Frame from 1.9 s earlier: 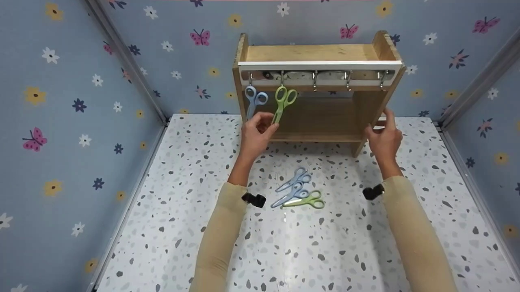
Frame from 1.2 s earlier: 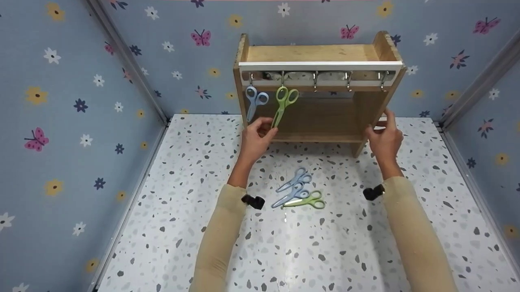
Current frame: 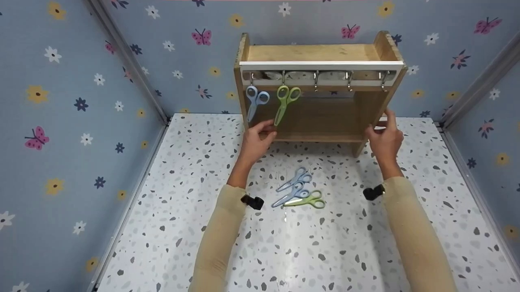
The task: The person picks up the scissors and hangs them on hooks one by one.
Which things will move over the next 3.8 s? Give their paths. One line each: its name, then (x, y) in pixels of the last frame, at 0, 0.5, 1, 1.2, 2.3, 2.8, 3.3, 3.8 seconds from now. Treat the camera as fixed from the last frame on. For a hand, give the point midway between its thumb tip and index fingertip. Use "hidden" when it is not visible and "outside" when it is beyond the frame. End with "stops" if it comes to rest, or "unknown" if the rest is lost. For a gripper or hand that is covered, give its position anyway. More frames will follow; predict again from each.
left hand: (269, 124) (269, 126) (267, 131) (267, 133) (276, 149) (279, 154) (280, 160) (282, 165)

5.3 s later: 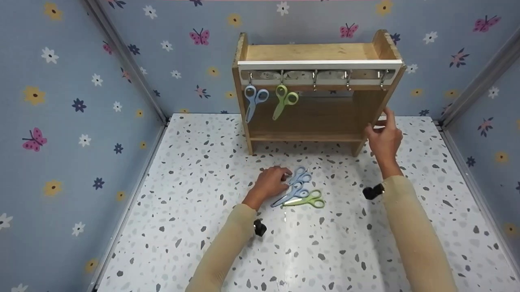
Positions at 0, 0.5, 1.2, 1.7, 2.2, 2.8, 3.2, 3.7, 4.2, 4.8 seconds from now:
blue scissors: (295, 179) (295, 179) (296, 178) (296, 178) (297, 181) (297, 181) (298, 179) (301, 172) (302, 167) (304, 160)
left hand: (283, 177) (284, 178) (284, 179) (284, 179) (285, 180) (285, 180) (285, 177) (287, 172) (288, 167) (289, 161)

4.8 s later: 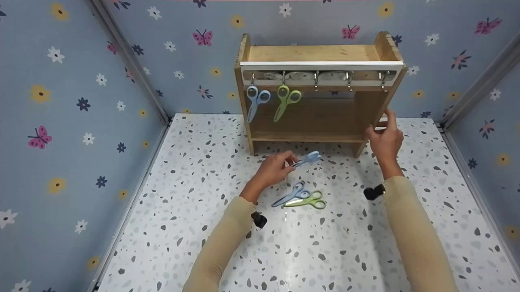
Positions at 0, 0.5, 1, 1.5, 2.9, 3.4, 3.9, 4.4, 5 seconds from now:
blue scissors: (305, 160) (307, 153) (307, 146) (307, 137) (309, 118) (312, 111) (312, 106) stops
left hand: (290, 161) (292, 155) (291, 149) (291, 141) (293, 123) (296, 118) stops

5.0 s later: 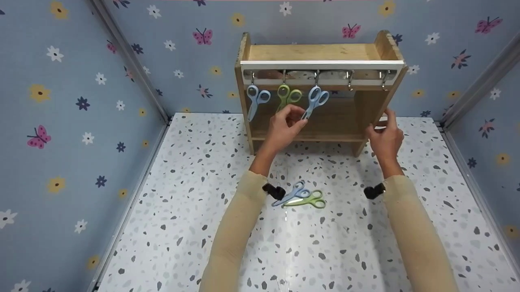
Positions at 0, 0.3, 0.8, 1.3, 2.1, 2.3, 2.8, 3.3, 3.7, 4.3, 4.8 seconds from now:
left hand: (299, 114) (301, 116) (298, 120) (297, 122) (295, 123) (293, 127) (287, 137) (283, 146) (280, 152) (283, 165) (286, 175)

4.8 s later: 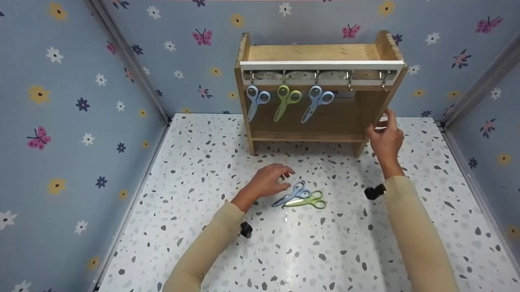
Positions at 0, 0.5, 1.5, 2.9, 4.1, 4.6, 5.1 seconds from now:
blue scissors: (292, 195) (292, 195) (292, 194) (293, 193) (294, 190) (298, 186) (301, 181)
left hand: (286, 175) (287, 181) (282, 190) (281, 189) (283, 187) (285, 185) (289, 179)

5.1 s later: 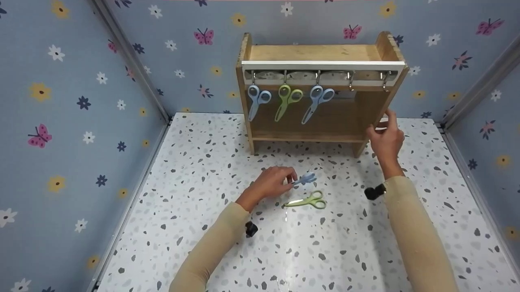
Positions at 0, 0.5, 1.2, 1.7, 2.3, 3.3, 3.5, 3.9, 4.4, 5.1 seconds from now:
blue scissors: (301, 181) (307, 172) (314, 162) (320, 154) (327, 146) (339, 130) (339, 126) (341, 119) (346, 114) (349, 106)
left hand: (289, 179) (294, 172) (300, 163) (307, 155) (312, 149) (325, 133) (325, 130) (327, 124) (332, 119) (335, 113)

